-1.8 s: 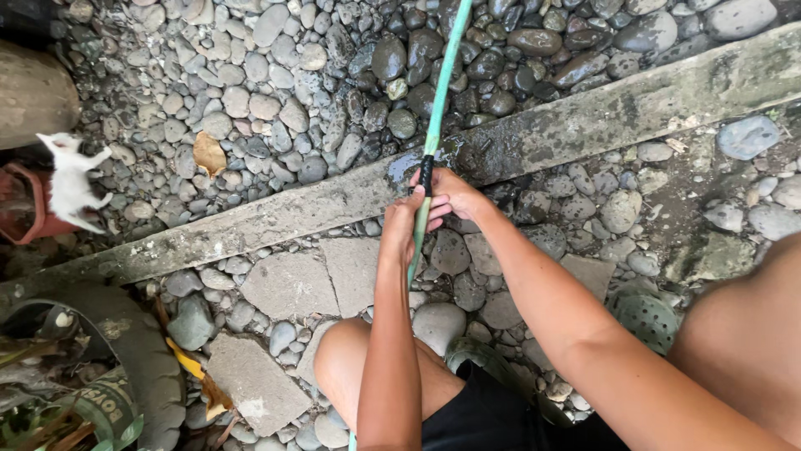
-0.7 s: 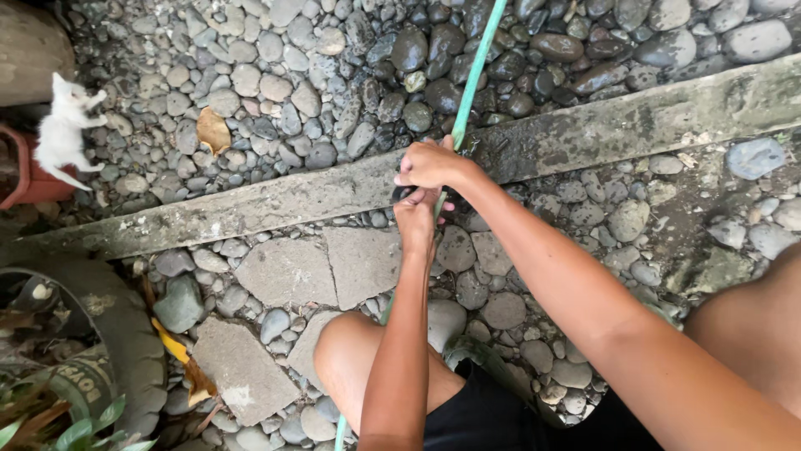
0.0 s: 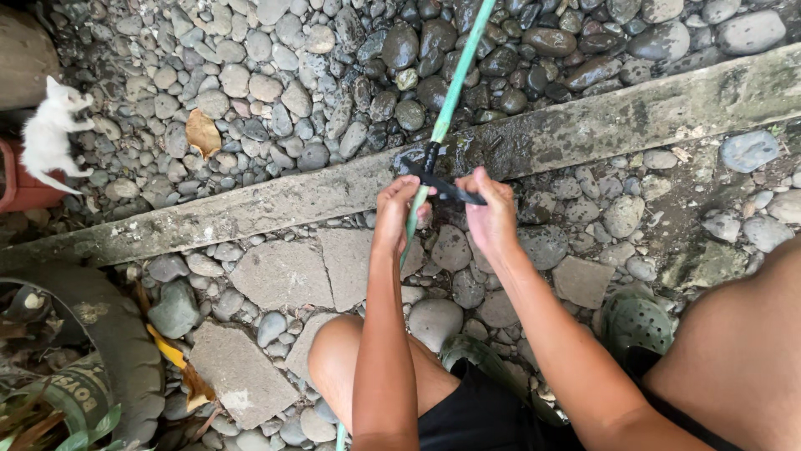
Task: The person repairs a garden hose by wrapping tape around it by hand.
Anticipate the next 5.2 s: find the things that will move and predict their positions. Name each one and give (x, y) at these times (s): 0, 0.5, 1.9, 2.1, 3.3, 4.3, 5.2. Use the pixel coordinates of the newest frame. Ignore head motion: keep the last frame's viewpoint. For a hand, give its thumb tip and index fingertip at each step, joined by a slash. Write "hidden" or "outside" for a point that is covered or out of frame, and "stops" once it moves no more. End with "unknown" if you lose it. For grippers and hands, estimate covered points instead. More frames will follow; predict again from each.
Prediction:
green garden hose: (419, 200) (427, 199) (428, 199) (418, 204) (439, 201) (403, 189) (406, 191)
black rubber tape strip: (436, 179) (436, 176) (398, 176) (426, 151) (440, 167) (434, 176) (420, 167)
left hand: (415, 181)/(420, 182) (418, 183)/(419, 182) (412, 183)/(427, 190) (402, 189)/(415, 186) (430, 192)/(446, 179) (389, 166)/(412, 166) (399, 167)/(405, 177)
right hand: (482, 172)/(475, 198) (428, 195)/(426, 204) (385, 182)/(394, 189) (397, 181)/(404, 193) (469, 132)/(443, 141) (498, 132)/(511, 160) (452, 177)/(468, 182)

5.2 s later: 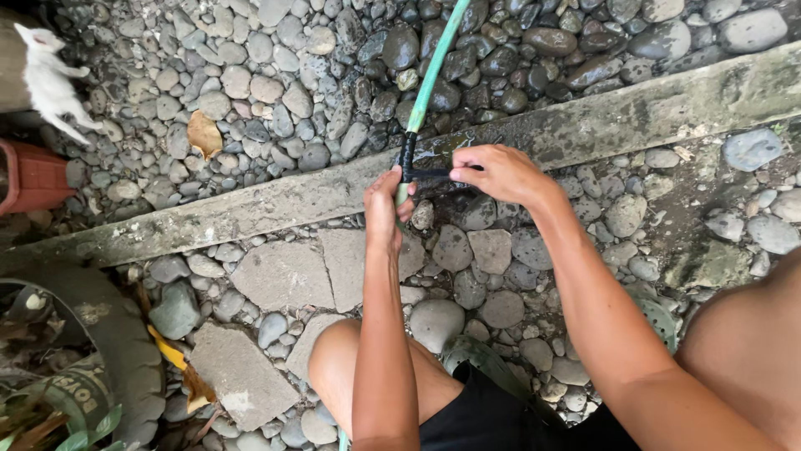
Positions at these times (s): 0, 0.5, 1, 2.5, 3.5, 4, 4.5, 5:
green garden hose: (403, 192) (431, 201) (429, 200) (417, 189) (433, 201) (420, 197) (430, 200) (428, 197)
black rubber tape strip: (417, 168) (429, 166) (423, 166) (442, 169) (443, 170) (424, 168) (432, 171) (429, 173)
left hand: (396, 168)/(402, 177) (420, 178)/(445, 177) (422, 183)/(437, 186) (431, 165)/(421, 170) (448, 173)/(444, 173) (430, 171)/(416, 158) (421, 174)/(417, 175) (417, 174)/(414, 173)
right hand: (449, 177)/(465, 183) (410, 167)/(417, 173) (403, 179)/(426, 162) (537, 158)/(544, 182) (451, 117)/(473, 118) (402, 143)/(406, 157) (422, 157)/(424, 152) (443, 172)/(436, 168)

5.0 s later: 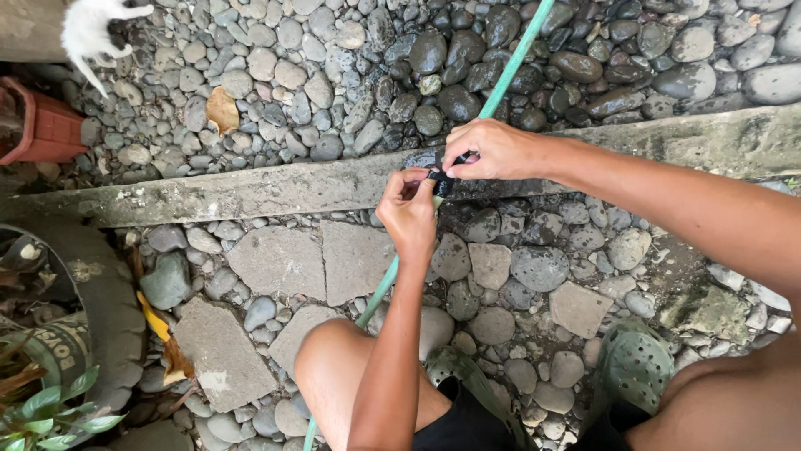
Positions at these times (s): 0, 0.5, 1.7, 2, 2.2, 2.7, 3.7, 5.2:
green garden hose: (437, 202) (434, 202) (432, 209) (426, 209) (419, 209) (411, 202) (422, 204) (431, 199)
black rubber tape strip: (442, 178) (439, 180) (444, 179) (438, 181) (431, 182) (418, 168) (425, 173) (441, 179)
left hand: (429, 177)/(426, 176) (427, 178)/(423, 163) (428, 186)/(422, 163) (423, 185)/(419, 165) (422, 189)/(416, 170) (414, 179)/(402, 155) (414, 176)/(433, 187) (447, 184)/(432, 177)
right hand: (455, 179)/(449, 174) (445, 172)/(438, 165) (443, 196)/(438, 171) (441, 197)/(436, 173) (436, 198)/(430, 173) (410, 192)/(412, 184) (402, 227)/(401, 222) (441, 228)/(445, 237)

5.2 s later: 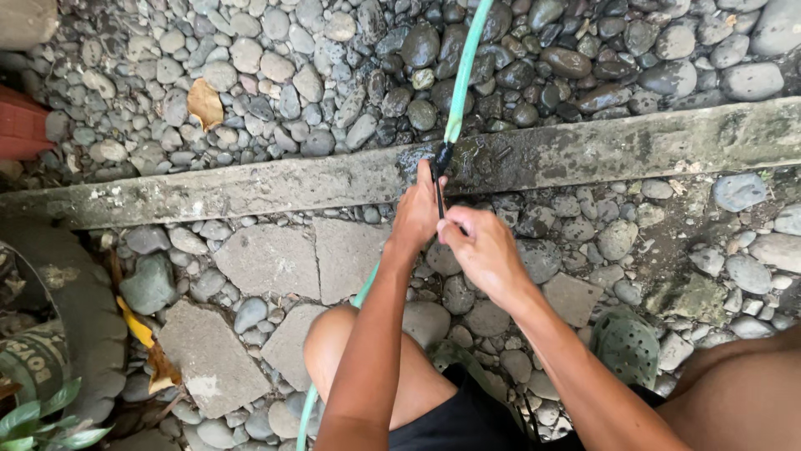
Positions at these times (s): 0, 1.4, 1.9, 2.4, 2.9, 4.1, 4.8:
green garden hose: (427, 194) (431, 187) (419, 189) (428, 183) (453, 191) (404, 177) (406, 196)
black rubber tape strip: (439, 174) (442, 168) (438, 160) (441, 160) (447, 157) (423, 152) (415, 168)
left hand: (443, 179)/(427, 172) (431, 155)/(444, 171) (436, 184)/(441, 173) (438, 156)/(446, 167) (460, 166)/(454, 162) (410, 169)/(417, 150) (400, 166)/(407, 158)
right hand: (443, 224)/(446, 233) (467, 187)/(465, 193) (496, 161)/(491, 180) (469, 186)/(484, 195) (410, 142)/(403, 147) (438, 169)/(428, 156) (417, 184)/(421, 164)

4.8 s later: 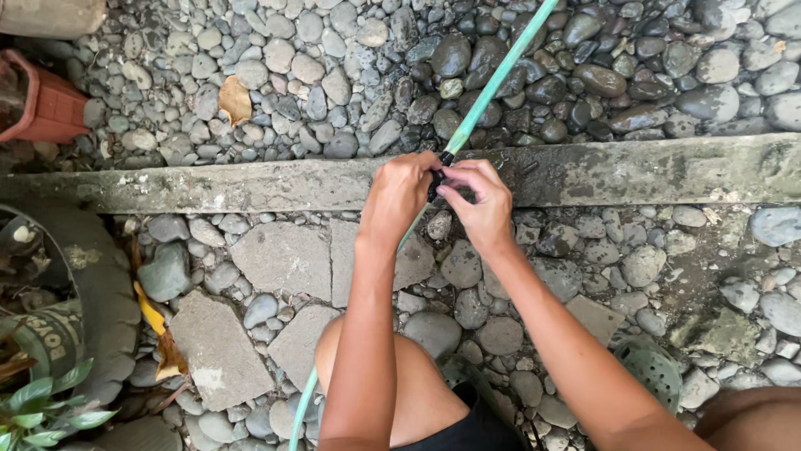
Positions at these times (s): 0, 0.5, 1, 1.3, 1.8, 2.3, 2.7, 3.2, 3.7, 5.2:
green garden hose: (428, 203) (434, 197) (438, 204) (441, 207) (446, 192) (448, 187) (447, 190) (432, 185) (438, 202) (428, 182)
black rubber tape strip: (439, 175) (449, 176) (446, 184) (448, 185) (452, 179) (453, 177) (455, 176) (444, 154) (450, 171) (434, 149)
left hand: (424, 173)/(432, 164) (439, 177)/(437, 170) (441, 166)/(441, 165) (450, 168)/(448, 163) (460, 184)/(449, 170) (456, 189)/(446, 180) (451, 185)/(444, 178) (427, 181)/(419, 176) (450, 194)/(429, 170) (431, 160)/(429, 162)
right hand: (440, 191)/(446, 172) (448, 180)/(450, 167) (459, 173)/(457, 163) (459, 172)/(459, 170) (457, 162)/(458, 173) (455, 155)/(458, 164) (457, 154)/(464, 161) (467, 158)/(459, 148) (448, 176)/(449, 198) (435, 156)/(432, 161)

